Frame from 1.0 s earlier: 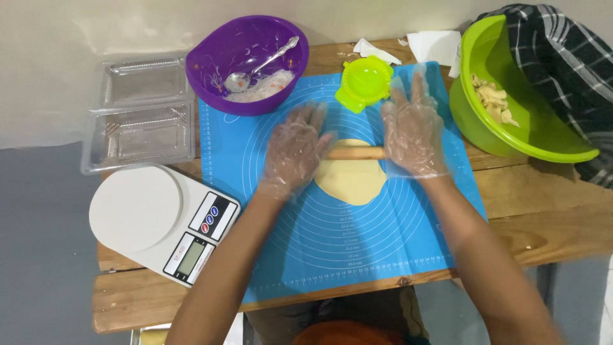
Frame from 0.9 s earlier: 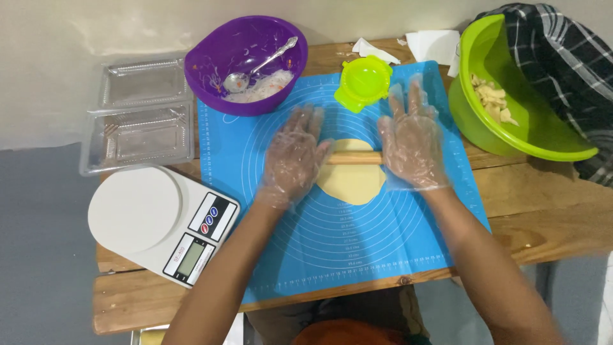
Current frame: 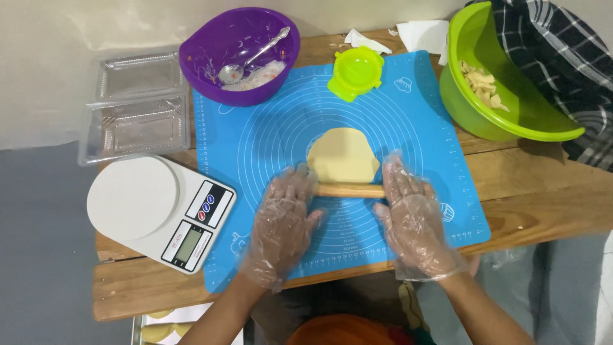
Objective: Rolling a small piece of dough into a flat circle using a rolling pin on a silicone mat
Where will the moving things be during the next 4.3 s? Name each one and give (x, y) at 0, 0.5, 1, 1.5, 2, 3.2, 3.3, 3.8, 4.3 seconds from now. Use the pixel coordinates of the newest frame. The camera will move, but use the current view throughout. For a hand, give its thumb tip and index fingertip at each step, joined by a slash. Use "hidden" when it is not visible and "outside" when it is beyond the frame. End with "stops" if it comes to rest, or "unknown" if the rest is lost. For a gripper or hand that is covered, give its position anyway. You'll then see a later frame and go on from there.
wooden rolling pin: (349, 191) (349, 173) (342, 168) (320, 188) (344, 157) (365, 189) (365, 192) (377, 206) (451, 134)
left hand: (326, 211)/(314, 175) (312, 162)/(310, 161) (320, 157)/(314, 128) (292, 183)/(294, 154) (304, 170)/(302, 161) (314, 237)/(332, 206) (317, 237)/(332, 208) (329, 217)/(326, 209) (333, 123)/(326, 123)
right hand: (374, 203)/(385, 163) (380, 192)/(376, 174) (361, 197)/(373, 159) (347, 234)/(350, 199) (388, 163)/(368, 146) (419, 187)/(396, 156) (419, 189)/(394, 158) (427, 205)/(408, 177) (479, 183)/(487, 166)

